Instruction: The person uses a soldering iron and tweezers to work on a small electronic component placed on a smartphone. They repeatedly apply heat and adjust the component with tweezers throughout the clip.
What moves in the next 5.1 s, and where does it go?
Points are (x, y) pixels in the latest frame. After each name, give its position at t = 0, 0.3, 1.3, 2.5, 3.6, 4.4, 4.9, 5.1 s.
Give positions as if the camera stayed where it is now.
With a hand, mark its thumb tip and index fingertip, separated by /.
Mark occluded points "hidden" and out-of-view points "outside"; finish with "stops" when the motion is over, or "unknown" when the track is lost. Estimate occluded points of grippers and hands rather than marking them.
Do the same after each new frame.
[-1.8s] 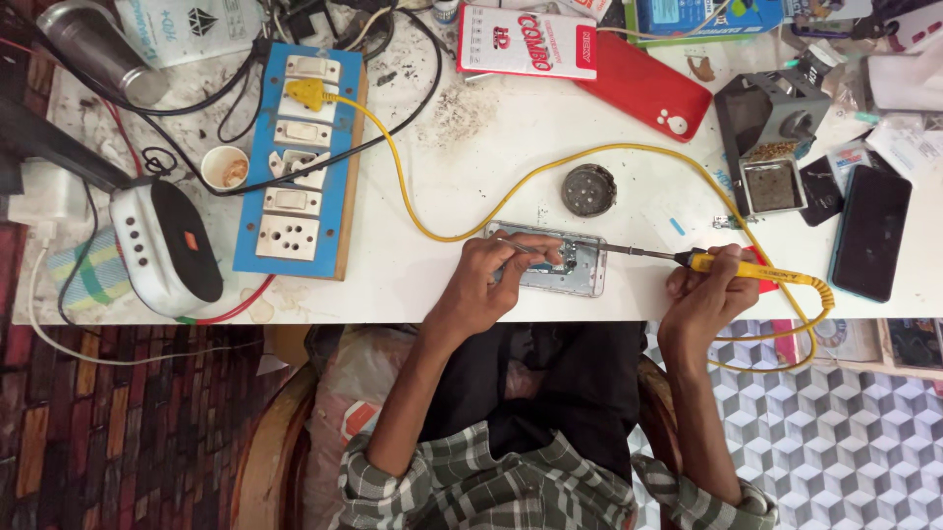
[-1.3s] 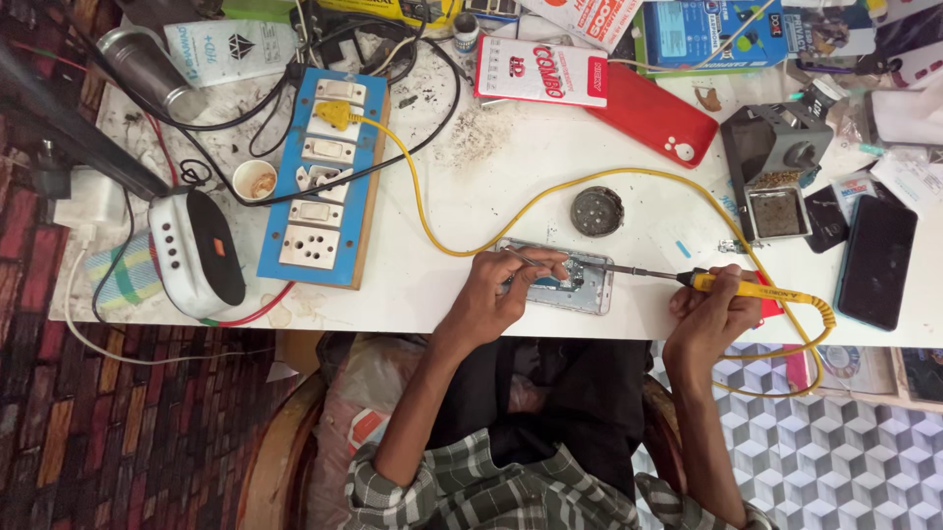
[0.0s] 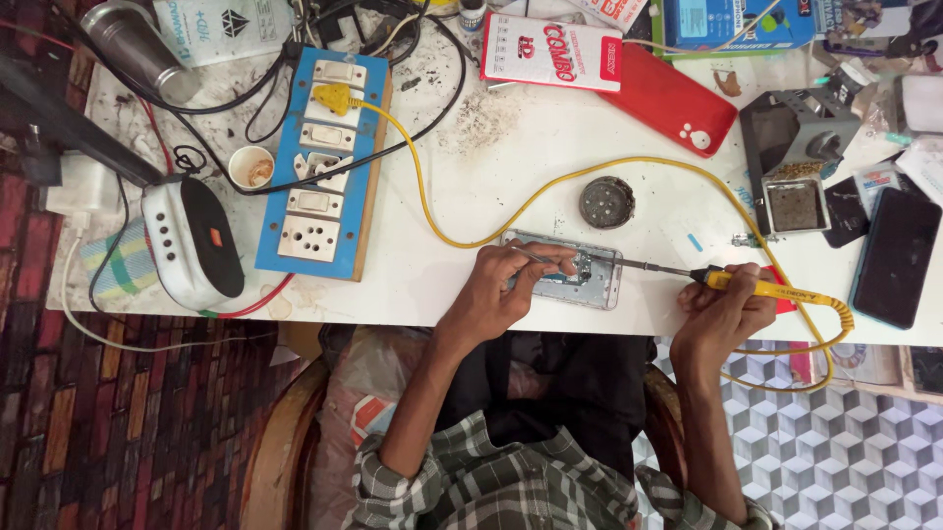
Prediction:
right hand: (760, 268)/(727, 277) (759, 265)/(726, 276) (760, 261)/(727, 276) (760, 260)/(728, 279) (746, 257)/(718, 272) (750, 258)/(722, 271) (740, 255)/(721, 279) (738, 271)/(709, 290)

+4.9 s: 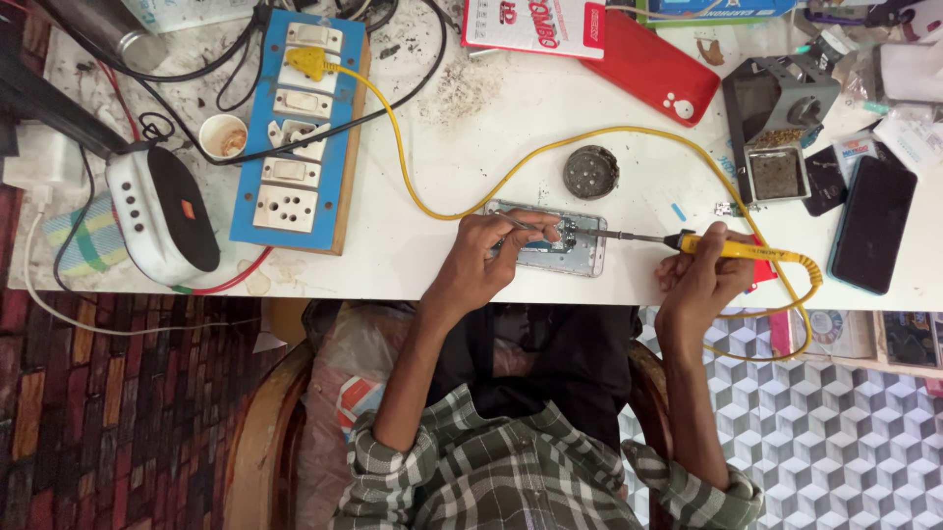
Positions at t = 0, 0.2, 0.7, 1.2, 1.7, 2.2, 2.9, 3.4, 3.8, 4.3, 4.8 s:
yellow soldering iron: (693, 243) (689, 257) (645, 299) (652, 323) (652, 319) (662, 318) (660, 311) (648, 325) (637, 339) (604, 348) (599, 346)
right hand: (724, 226)/(704, 250) (722, 241)/(693, 261) (658, 303)/(663, 309) (674, 332)/(669, 337) (671, 323)/(673, 332) (687, 325)/(680, 334) (682, 315)/(672, 322) (670, 328)/(671, 347) (659, 342)/(660, 358) (610, 351)/(614, 376) (603, 348)/(605, 369)

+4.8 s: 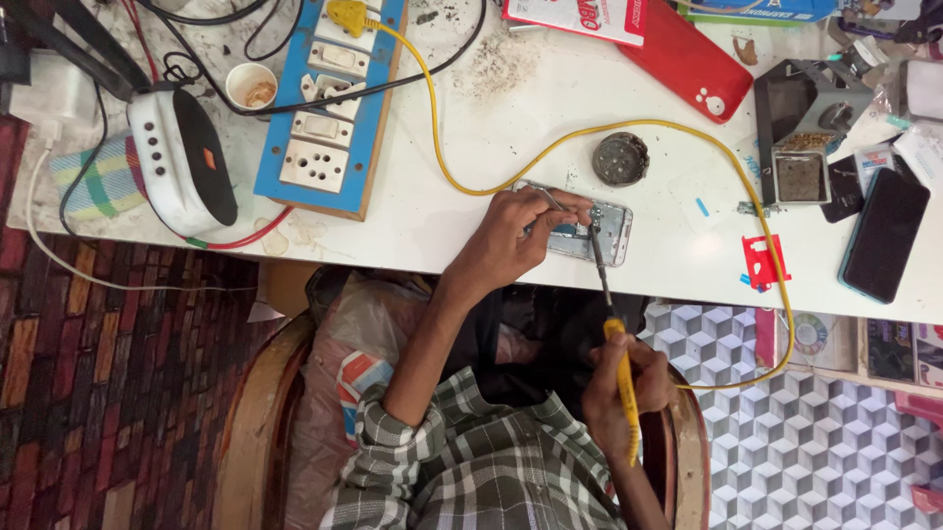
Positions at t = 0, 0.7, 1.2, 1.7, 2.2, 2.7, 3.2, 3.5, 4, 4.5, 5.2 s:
yellow soldering iron: (614, 330) (602, 339) (647, 339) (748, 314) (748, 247) (738, 260) (728, 248) (730, 256) (727, 275) (737, 273) (714, 253)
metal tweezers: (556, 203) (556, 203) (554, 202) (556, 194) (556, 200) (560, 192) (560, 190) (561, 187) (577, 191) (571, 196) (565, 184)
left hand: (554, 211)/(582, 210) (560, 207)/(578, 208) (558, 208)/(584, 206) (558, 203)/(579, 201) (560, 205)/(585, 202) (565, 193)/(587, 198) (582, 199)/(588, 200) (575, 194)/(592, 179) (583, 198)/(603, 188) (577, 198)/(590, 195) (577, 189)/(593, 180)
right hand: (618, 332)/(619, 353) (603, 343)/(609, 360) (660, 348)/(658, 358) (769, 319)/(752, 309) (781, 245)/(751, 244) (775, 245)/(745, 252) (760, 237)/(735, 252) (769, 247)/(738, 254) (756, 268)/(743, 275) (777, 276)/(752, 276) (749, 246)/(723, 257)

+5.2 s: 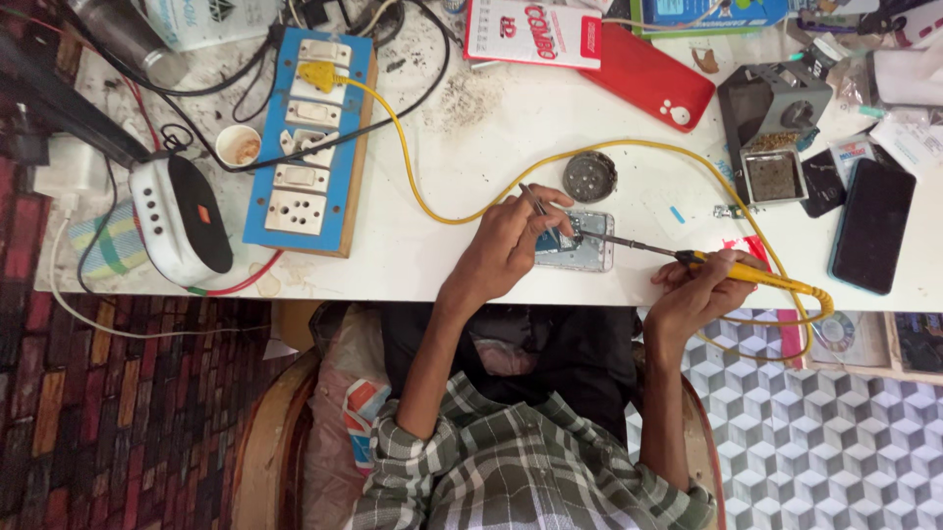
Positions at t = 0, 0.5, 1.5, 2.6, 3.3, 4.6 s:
metal tweezers: (539, 209) (548, 206) (556, 222) stops
left hand: (551, 213)/(566, 203) (554, 215)/(570, 202) (556, 229)/(559, 236) (543, 232)/(571, 217) (542, 230)/(570, 216) (549, 225)/(573, 216)
right hand: (736, 251)/(714, 264) (735, 259)/(723, 271) (744, 261)/(736, 263) stops

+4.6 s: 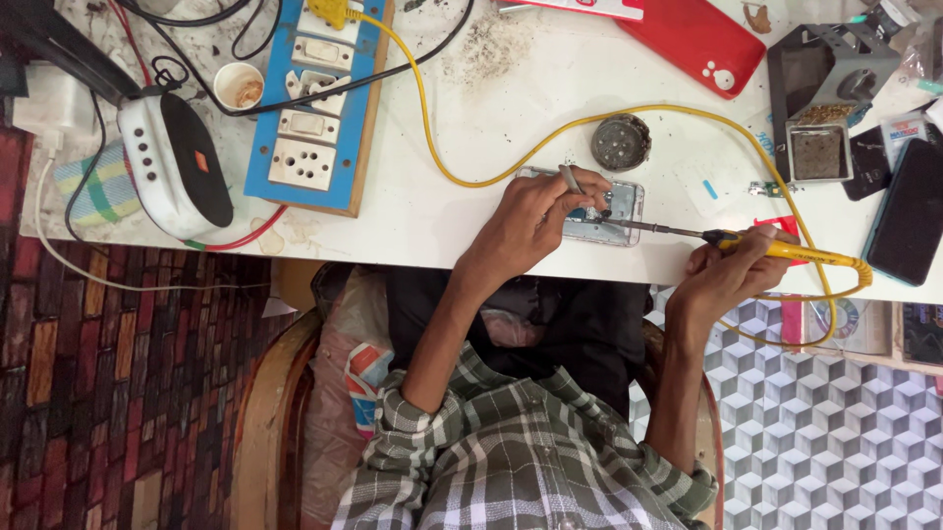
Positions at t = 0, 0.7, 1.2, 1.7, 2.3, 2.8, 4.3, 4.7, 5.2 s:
yellow soldering iron: (731, 241) (757, 248) (750, 245) (745, 244) (747, 258) (753, 259) (737, 218) stops
right hand: (775, 230)/(753, 249) (796, 244)/(764, 251) (794, 243)/(758, 248) (789, 245)/(762, 245) (786, 257)/(770, 252) (801, 260)/(770, 264) (780, 202)/(759, 221) (776, 201)/(758, 213) (778, 204)/(755, 223)

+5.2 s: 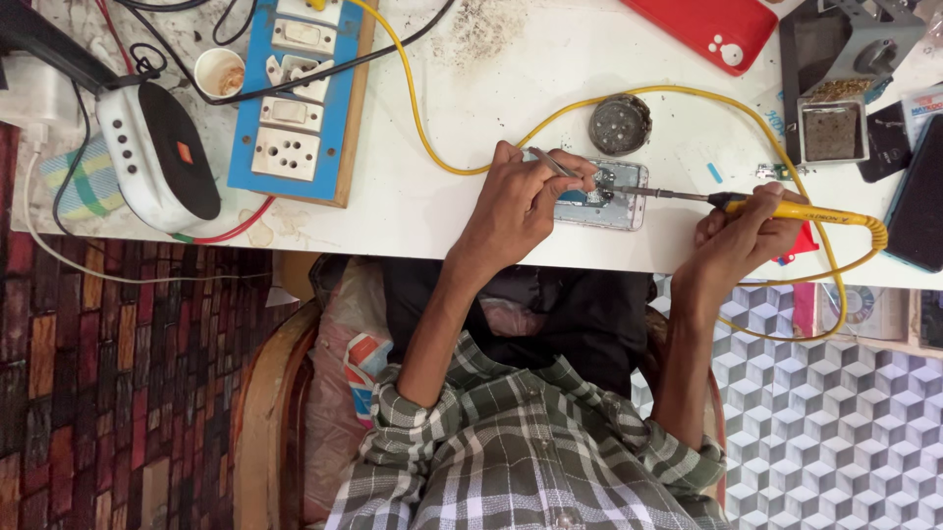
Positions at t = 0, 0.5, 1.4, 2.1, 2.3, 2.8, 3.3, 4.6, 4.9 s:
yellow soldering iron: (737, 205) (734, 207) (736, 205) (741, 206) (740, 208) (736, 203) (737, 206) (756, 223) (756, 224)
right hand: (782, 187)/(758, 208) (779, 190)/(760, 211) (783, 189)/(758, 217) (786, 191)/(764, 215) (783, 192)/(763, 210) (778, 189)/(758, 198) (781, 190)/(762, 206) (795, 222)/(779, 219) (798, 224)/(804, 213)

